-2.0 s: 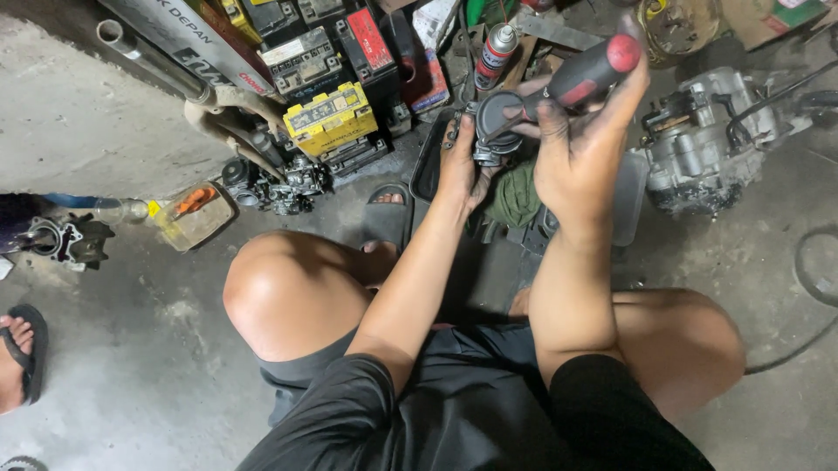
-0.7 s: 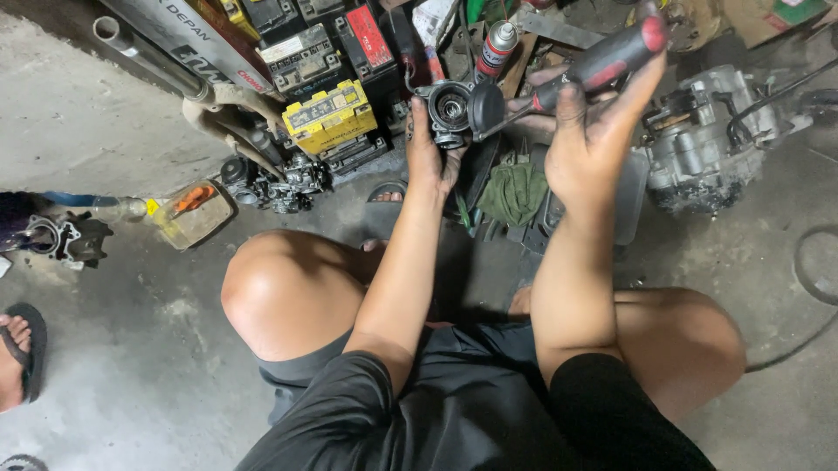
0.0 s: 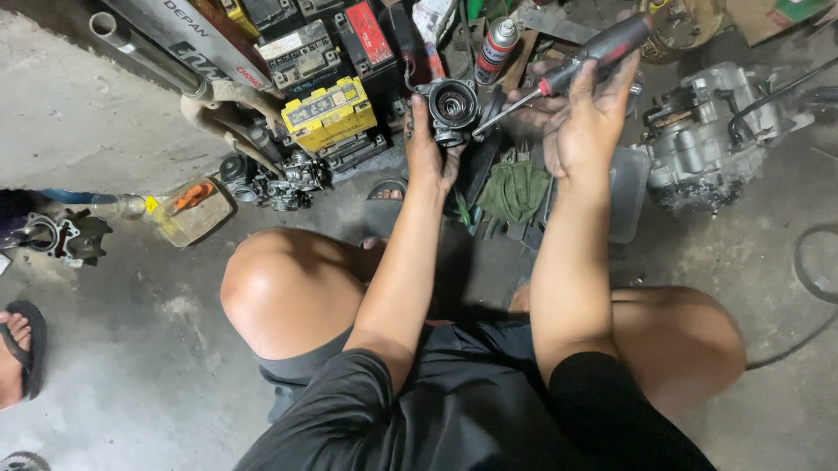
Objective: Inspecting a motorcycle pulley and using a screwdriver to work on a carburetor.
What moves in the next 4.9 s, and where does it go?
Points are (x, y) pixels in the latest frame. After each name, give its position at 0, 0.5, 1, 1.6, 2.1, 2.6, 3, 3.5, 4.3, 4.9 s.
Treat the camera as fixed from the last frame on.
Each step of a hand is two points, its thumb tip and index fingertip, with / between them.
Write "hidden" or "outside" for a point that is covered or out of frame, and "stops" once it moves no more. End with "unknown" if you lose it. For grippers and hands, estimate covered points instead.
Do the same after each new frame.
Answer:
metal carburetor body: (452, 110) (451, 110) (456, 111) (458, 110) (464, 109) (467, 109) (462, 110) (457, 112) (405, 96) (420, 104)
red and black screwdriver: (566, 75) (611, 93) (536, 107) (550, 100) (547, 102) (549, 102) (562, 102) (578, 103) (509, 120) (497, 121)
round black carburetor cover: (491, 107) (491, 112) (500, 109) (510, 111) (510, 113) (512, 114) (523, 117) (539, 119) (488, 140) hidden
long metal coil spring: (456, 105) (456, 106) (463, 108) (477, 108) (487, 108) (490, 109) (499, 108) (507, 105) (454, 150) (455, 151)
left hand: (414, 100)/(432, 96) (412, 101)/(432, 95) (418, 102)/(438, 94) (424, 102)/(434, 96) (440, 110)/(438, 96) (446, 105)/(443, 91) (442, 108)/(436, 93) (442, 111)/(431, 90) (379, 101)/(375, 84) (395, 100)/(386, 92)
right hand: (590, 66)/(623, 34) (630, 60)/(632, 41) (506, 119)/(526, 79) (516, 98)/(540, 66) (515, 98)/(537, 67) (515, 97)/(539, 75) (525, 96)/(553, 70) (533, 104)/(566, 69) (484, 155)/(507, 115) (469, 146)/(497, 119)

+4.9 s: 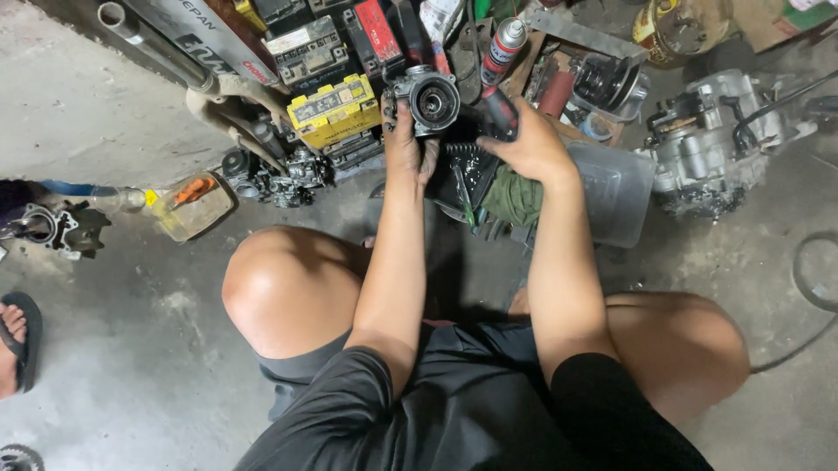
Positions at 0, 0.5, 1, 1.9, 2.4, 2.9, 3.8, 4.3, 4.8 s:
metal carburetor body: (428, 101) (461, 134) (469, 135) (475, 127) (480, 123) (471, 114) (473, 119) (471, 125) (468, 130)
red and black screwdriver: (505, 120) (577, 114) hidden (556, 150) hidden (549, 130) (545, 198) stops
left hand: (403, 96)/(394, 87) (424, 128)/(436, 93) (434, 128)/(447, 86) (459, 120)/(454, 87) (459, 109)/(459, 85) (443, 109)/(445, 79) (448, 110)/(452, 83) (446, 115)/(452, 87) (457, 121)/(456, 86)
right hand: (477, 144)/(505, 119) (530, 101)/(552, 66) (531, 118)/(543, 82) (497, 142)/(506, 115) (517, 118)/(550, 71) (528, 132)/(553, 97) (527, 147)/(544, 117) (520, 117)/(527, 97) (494, 150)/(511, 123)

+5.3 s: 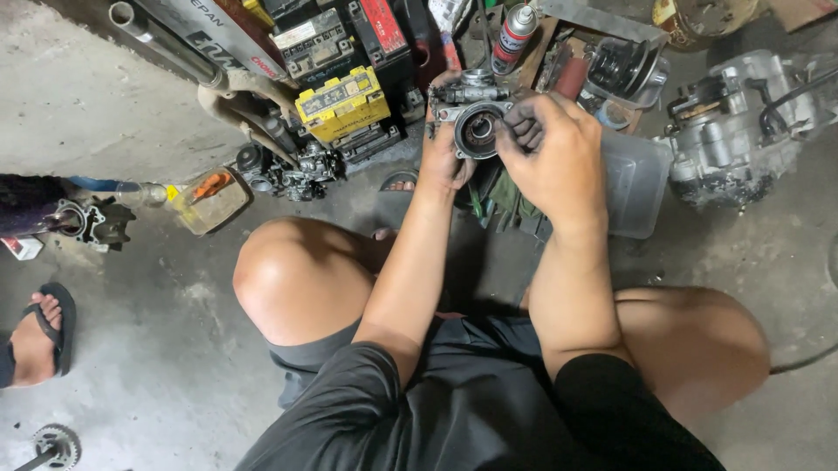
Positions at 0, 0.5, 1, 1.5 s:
left hand: (471, 120)/(457, 76) (462, 111)/(457, 76) (464, 111)/(455, 77) (455, 105)/(459, 79)

